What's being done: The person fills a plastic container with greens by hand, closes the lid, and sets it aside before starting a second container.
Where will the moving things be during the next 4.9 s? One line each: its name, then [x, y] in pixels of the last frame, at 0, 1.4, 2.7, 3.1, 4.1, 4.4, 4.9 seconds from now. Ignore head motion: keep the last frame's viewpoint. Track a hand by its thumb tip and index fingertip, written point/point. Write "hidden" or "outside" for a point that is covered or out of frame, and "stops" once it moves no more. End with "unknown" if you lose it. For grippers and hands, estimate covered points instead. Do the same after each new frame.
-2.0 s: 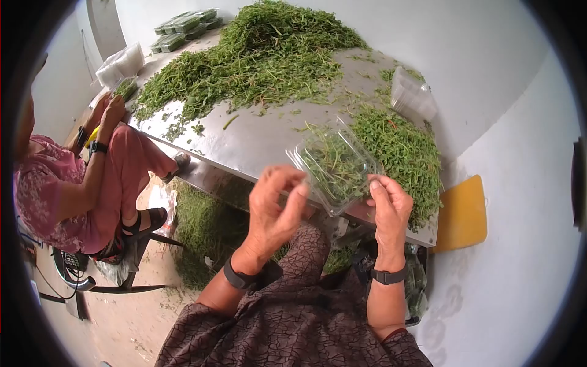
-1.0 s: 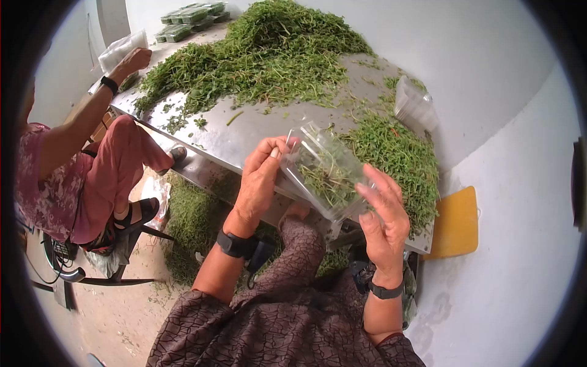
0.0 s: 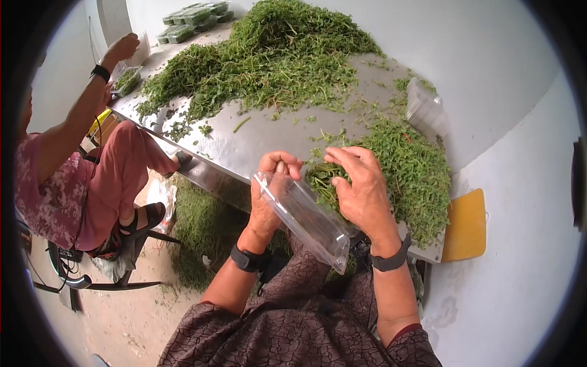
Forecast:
clear plastic clamshell container with greens: [316, 196] [315, 201] [330, 192] [331, 188] [337, 193] stops
left hand: [283, 162]/[293, 160] [283, 159]/[298, 155] [287, 168]/[314, 168] [281, 167]/[314, 168] [278, 171]/[299, 169] [277, 176]/[297, 181] [284, 185]/[300, 186]
right hand: [336, 180]/[331, 149] [341, 179]/[329, 165] [349, 181]/[350, 166] [346, 181]/[346, 170] [404, 190]/[404, 175] [413, 159]/[414, 145] [395, 150]/[396, 149]

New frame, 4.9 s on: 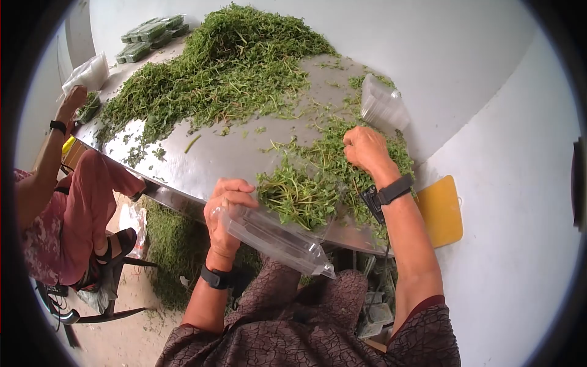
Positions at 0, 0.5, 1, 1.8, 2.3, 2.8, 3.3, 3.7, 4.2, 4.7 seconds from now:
clear plastic clamshell container with greens: [290, 207] [287, 217] [282, 220] [283, 215] [285, 213] [286, 210] [286, 214] stops
small pinch of leafy greens: [349, 142] [368, 126] [285, 176] [292, 163] hidden hidden hidden hidden hidden hidden
left hand: [232, 204]/[252, 201] [232, 199]/[251, 201] [223, 197]/[250, 207] stops
right hand: [351, 151]/[353, 149] [368, 131]/[368, 131] [300, 177]/[292, 171] [314, 171]/[303, 162] [305, 163]/[290, 159] [313, 161]/[306, 157] [314, 172]/[320, 178] [306, 178]/[298, 165] [288, 192]/[277, 192] [313, 210]/[292, 203]

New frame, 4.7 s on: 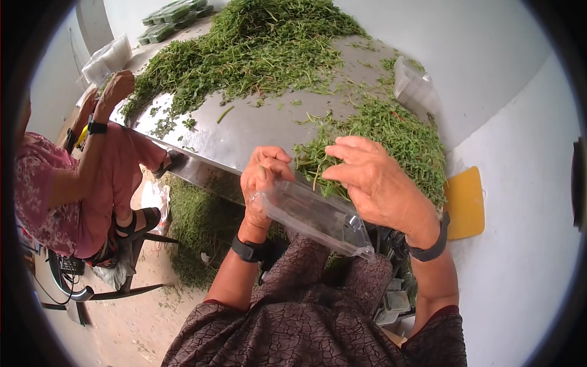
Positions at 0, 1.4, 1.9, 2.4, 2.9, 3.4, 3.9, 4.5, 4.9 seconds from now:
clear plastic clamshell container with greens: [321, 188] [352, 177] [366, 169] [351, 181] [343, 203] [335, 220] [347, 178] [357, 171] [360, 168]
left hand: [263, 163]/[289, 177] [276, 147]/[290, 144] [307, 143]/[309, 156] [301, 165]/[303, 169] [298, 178]/[300, 183] [290, 183]/[290, 169] [307, 160]/[296, 131] [347, 216]/[316, 160] [342, 202]/[313, 146]
right hand: [351, 181]/[331, 173] [368, 222]/[371, 208] [377, 201]/[377, 196] [383, 183]/[384, 176] [385, 185]/[378, 175] [377, 206]/[374, 193] [381, 184]/[381, 168] [377, 192]/[382, 176] [371, 202]/[378, 183]

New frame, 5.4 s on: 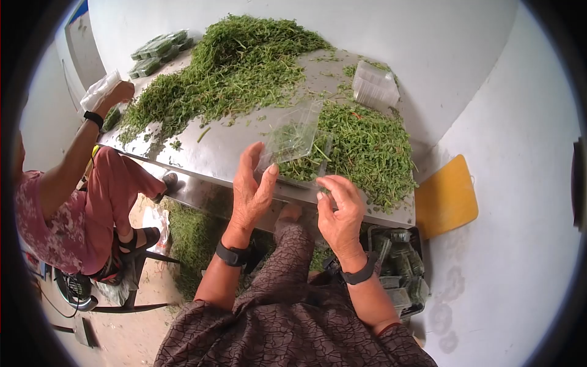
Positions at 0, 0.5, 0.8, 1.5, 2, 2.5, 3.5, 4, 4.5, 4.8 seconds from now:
clear plastic clamshell container with greens: [299, 154] [285, 142] stops
leafy green sprig: hidden hidden hidden hidden hidden [313, 146] [309, 224] [307, 261] [274, 268] [303, 263]
left hand: [272, 165]/[259, 143] [237, 146]/[214, 138] [246, 159]/[238, 142] [308, 159]/[324, 145] [314, 152]/[327, 148] [307, 138]/[319, 132] [303, 254]/[321, 232] [300, 267]/[301, 264] [282, 245]/[295, 248] [307, 245]/[314, 240]
right hand: [322, 195]/[321, 181] [322, 191]/[320, 179] [324, 189]/[322, 180] [322, 191]/[322, 185] [321, 192]/[321, 188] [319, 193]/[319, 188] [318, 253]/[319, 245] [317, 258]/[313, 254] [368, 228]/[363, 224] [318, 249]/[316, 245]

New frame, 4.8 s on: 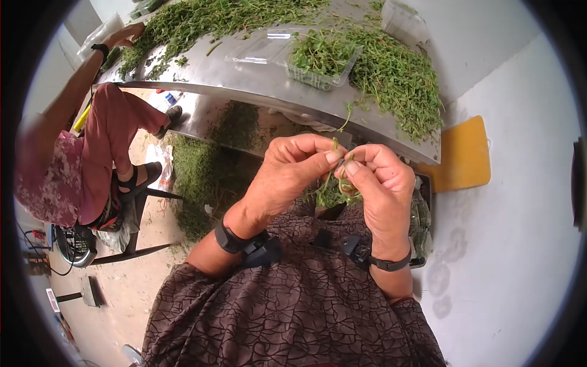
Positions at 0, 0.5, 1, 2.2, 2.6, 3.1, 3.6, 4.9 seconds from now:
leafy green sprig: [328, 180] [337, 181] [336, 159] hidden hidden hidden hidden hidden
left hand: [334, 157]/[343, 152] [342, 170]/[345, 158] [330, 147]/[334, 141] [244, 72]/[243, 60] [304, 91]/[301, 62] [336, 78]/[328, 52] [340, 74]/[329, 57] [332, 63]/[321, 54]
right hand: [348, 162]/[345, 158] [347, 162]/[342, 159] [365, 158]/[351, 157] [380, 136]/[375, 127] [355, 74]/[357, 52] [344, 69]/[342, 59] [332, 41]/[331, 33] [330, 48]/[328, 43]

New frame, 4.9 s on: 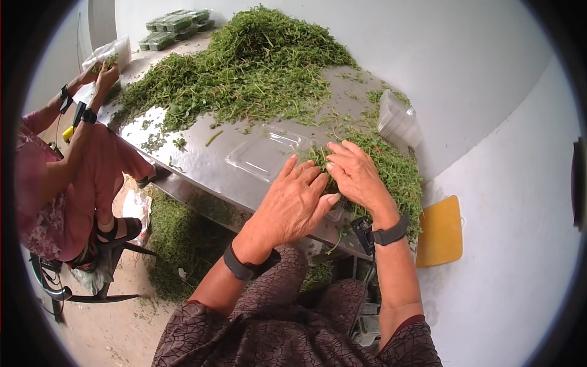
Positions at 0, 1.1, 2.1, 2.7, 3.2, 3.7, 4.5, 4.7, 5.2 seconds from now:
left hand: [334, 197]/[324, 181] [288, 197]/[293, 172] [331, 241]/[341, 236] [369, 218]/[363, 204] [369, 215]/[376, 208] [359, 186]/[368, 174] [251, 191]/[254, 192] [260, 193]/[262, 192] [260, 181]/[260, 190]
right hand: [330, 167]/[328, 158] [380, 194]/[378, 178] [370, 239]/[371, 231] [375, 238]/[375, 232] [378, 237]/[376, 233] [375, 239]/[373, 235] [373, 239]/[370, 236] [372, 236]/[370, 233] [362, 204]/[371, 194]

